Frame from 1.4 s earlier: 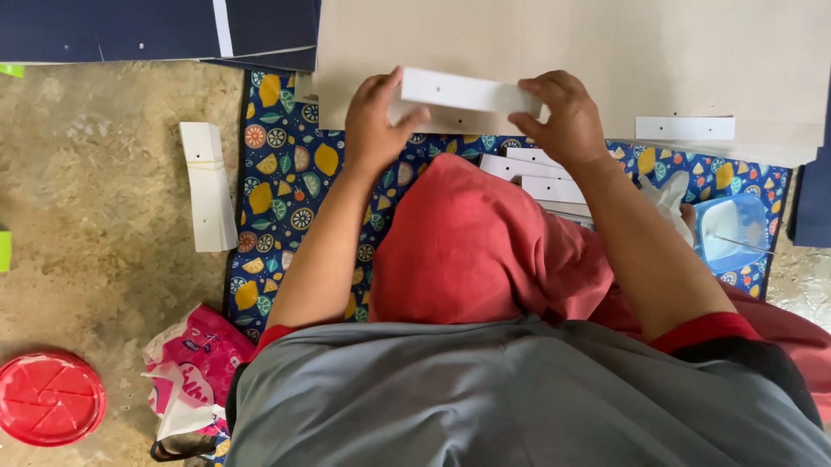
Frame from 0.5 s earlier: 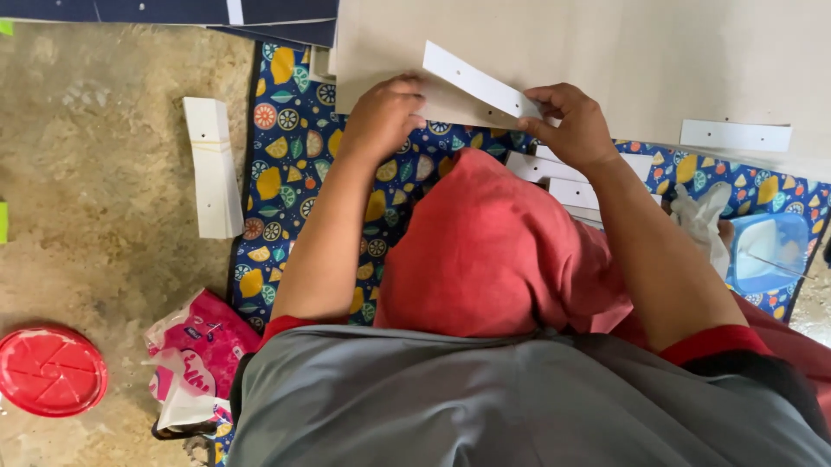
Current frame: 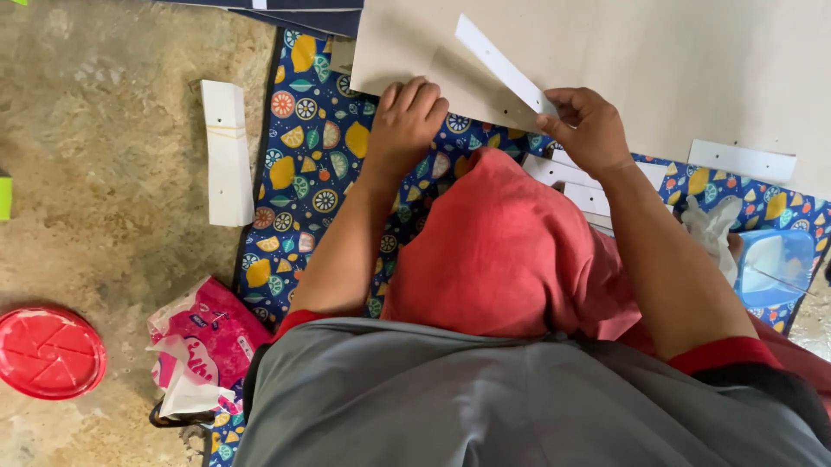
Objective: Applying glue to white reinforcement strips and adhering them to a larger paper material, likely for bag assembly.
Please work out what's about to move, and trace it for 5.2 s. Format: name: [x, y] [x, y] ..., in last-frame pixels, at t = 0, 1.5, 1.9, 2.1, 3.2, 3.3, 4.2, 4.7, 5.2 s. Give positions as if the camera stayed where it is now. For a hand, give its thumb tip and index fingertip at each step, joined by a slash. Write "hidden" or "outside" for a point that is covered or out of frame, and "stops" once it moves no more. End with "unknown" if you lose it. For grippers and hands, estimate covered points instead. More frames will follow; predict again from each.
white reinforcement strip with two holes: [506, 70] [440, 39] [439, 41] [441, 45] [483, 66] [488, 90] [480, 116] stops
navy POLO paper bag sheet with beige back: [597, 65] [587, 59] [590, 60] [592, 60] [587, 70] [587, 69] [591, 79] stops
left hand: [436, 103]/[436, 103] [440, 99]/[443, 83] [447, 102]/[443, 87] [451, 106]/[442, 83] [415, 115]/[402, 106] [420, 111]/[409, 99] [434, 109]/[410, 98] [430, 112]/[406, 101] [427, 115]/[405, 106]
right hand: [541, 122]/[550, 99] [460, 78]/[462, 62] [463, 82]/[463, 64] [464, 87]/[464, 70] [526, 113]/[534, 85] [531, 126]/[540, 97] [523, 140]/[528, 109] [519, 143]/[523, 110] [522, 145]/[524, 115]

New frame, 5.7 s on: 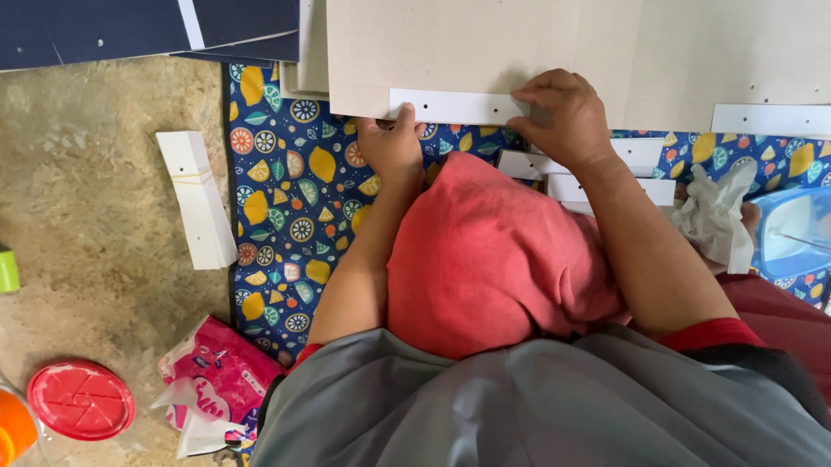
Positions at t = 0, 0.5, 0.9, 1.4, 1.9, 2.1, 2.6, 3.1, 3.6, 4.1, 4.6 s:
navy POLO paper bag sheet with beige back: [582, 54] [586, 58] [584, 58] [583, 58] [583, 58] [584, 60] [585, 61] [586, 60] [592, 61] [601, 61] [603, 60]
right hand: [515, 125]/[518, 96] [517, 124]/[517, 98] [517, 126]/[517, 101] [517, 127]/[516, 102] [517, 127]/[517, 103] [515, 128]/[514, 103] [515, 128]/[511, 110] [517, 123]/[505, 106] [518, 123]/[505, 107] [518, 124]/[506, 106] [521, 119]/[509, 100]

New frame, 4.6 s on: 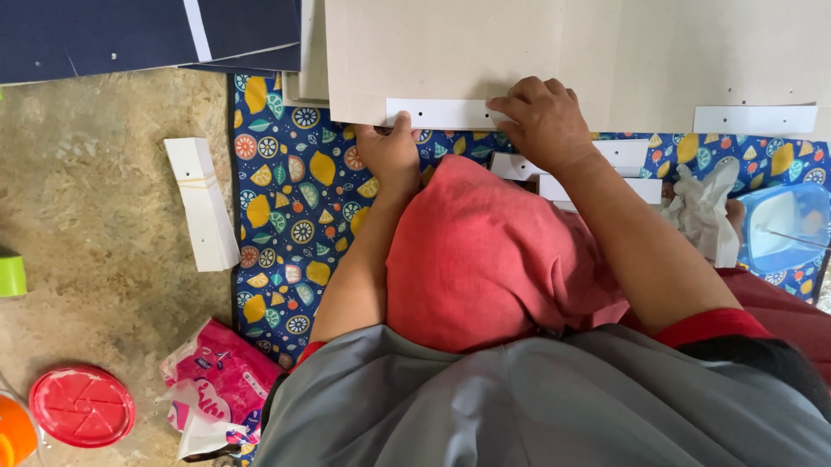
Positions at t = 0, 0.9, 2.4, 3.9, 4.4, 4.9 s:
white reinforcement strip with two holes: [454, 114] [464, 117] [469, 115] [467, 110] stops
navy POLO paper bag sheet with beige back: [579, 60] [597, 61] [612, 49] stops
left hand: [403, 117]/[378, 102] [408, 114]/[379, 104] [459, 120]/[456, 99] [426, 103]/[405, 86] [427, 105]/[411, 105] [424, 105]/[410, 106]
right hand: [508, 122]/[495, 104] [508, 124]/[499, 108] [472, 154]/[485, 103] [503, 126]/[502, 106] stops

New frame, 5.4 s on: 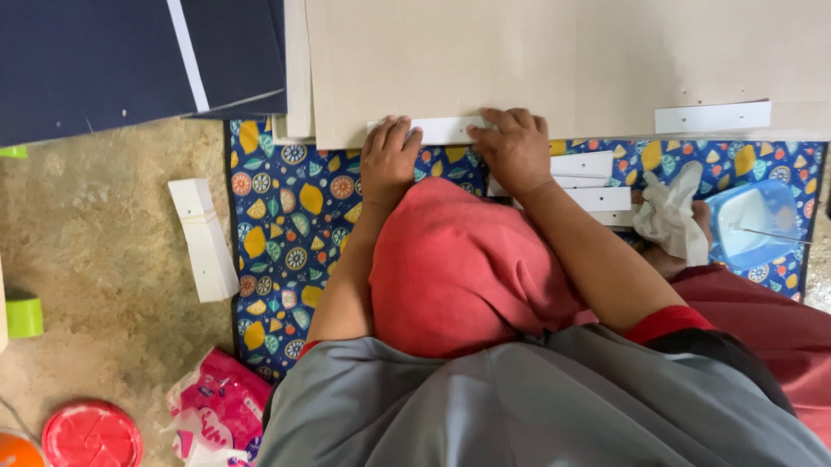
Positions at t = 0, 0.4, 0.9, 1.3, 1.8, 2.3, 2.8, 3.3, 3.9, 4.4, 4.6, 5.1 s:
white reinforcement strip with two holes: [434, 131] [451, 102] [576, 142] [665, 213] stops
navy POLO paper bag sheet with beige back: [566, 67] [566, 67] outside [534, 9] outside outside outside outside outside outside [641, 1] outside
left hand: [418, 135]/[420, 129] [340, 106]/[348, 94] [399, 124]/[397, 78] [610, 128]/[629, 97] [690, 83]/[653, 79] [682, 92]/[666, 86] [679, 95]/[691, 66] [696, 141]/[739, 90] [685, 132]/[715, 79] [729, 180]/[767, 116] [760, 166]/[812, 139] outside
right hand: [476, 145]/[472, 130] [592, 135]/[598, 106] [787, 151]/[800, 148] [812, 155]/[808, 152] [677, 154]/[674, 149] [711, 105]/[765, 52] [706, 90]/[745, 41] [740, 94]/[770, 42] [751, 152]/[751, 145] [789, 141]/[800, 111] outside/[829, 146] outside

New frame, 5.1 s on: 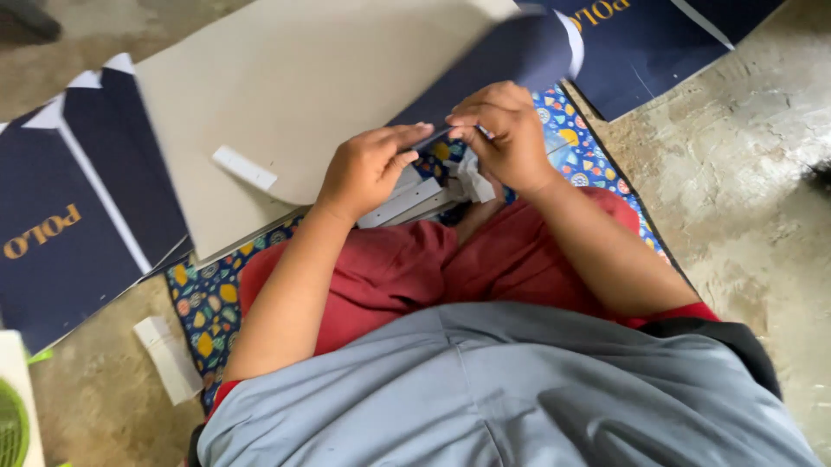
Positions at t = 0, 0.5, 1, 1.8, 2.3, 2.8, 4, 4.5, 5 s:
white reinforcement strip with two holes: [244, 169] [244, 169] [244, 169] [244, 169] [244, 169] [244, 169] [244, 169] [180, 208] [256, 210]
navy POLO paper bag sheet with beige back: [364, 97] [417, 96] [358, 128] [343, 154] [327, 148] [331, 163] [344, 126] [350, 110] [389, 92]
left hand: [410, 157]/[427, 131] [325, 139]/[320, 134] [212, 164]/[207, 165] [152, 219]/[145, 226] [85, 246]/[77, 257] [79, 266]/[73, 276] [248, 222]/[254, 235] [255, 186]/[247, 192] [241, 215]/[241, 214]
right hand: [446, 134]/[451, 123] [388, 126]/[394, 114] [413, 110]/[419, 105] [450, 92]/[474, 84] [508, 48]/outside [444, 129]/[449, 98] [477, 113]/[475, 109] [448, 158]/[423, 79] [594, 84]/[585, 22]

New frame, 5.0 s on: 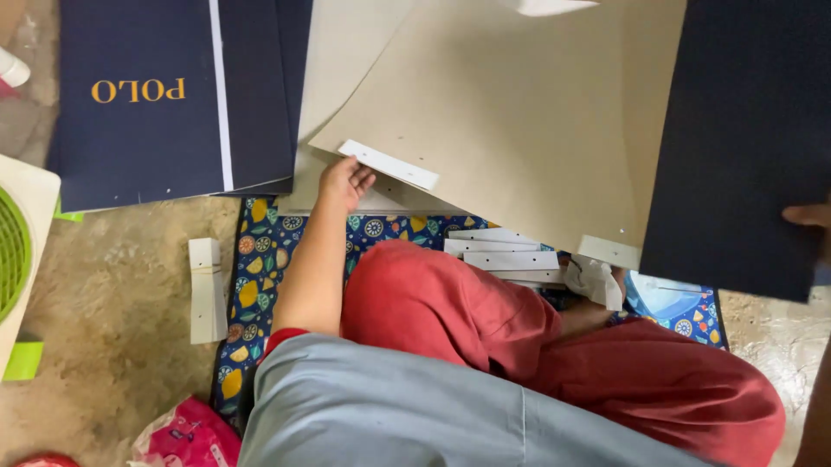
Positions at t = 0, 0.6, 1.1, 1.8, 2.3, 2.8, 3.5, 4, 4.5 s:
white reinforcement strip with two holes: [388, 165] [470, 162] [453, 241] hidden hidden hidden hidden hidden hidden
navy POLO paper bag sheet with beige back: [571, 123] [604, 122] [549, 142] [624, 160] [601, 161] [547, 144] [548, 145] [510, 139] [467, 137]
left hand: [354, 158]/[351, 157] [458, 171]/[450, 155] [445, 176]/[441, 155] [529, 164]/[501, 160] [543, 170]/[518, 172] [492, 170]/[477, 166] [436, 138]/[413, 133] [361, 142]/[350, 140] [330, 163]/[323, 162]
right hand: [770, 214]/[793, 157] [466, 194]/[483, 162] [460, 239]/[452, 224] [628, 232]/[645, 244] [609, 231]/[618, 241] [579, 194]/[588, 194] [649, 202]/[659, 195] [640, 177]/[653, 165] [620, 157]/[622, 156]

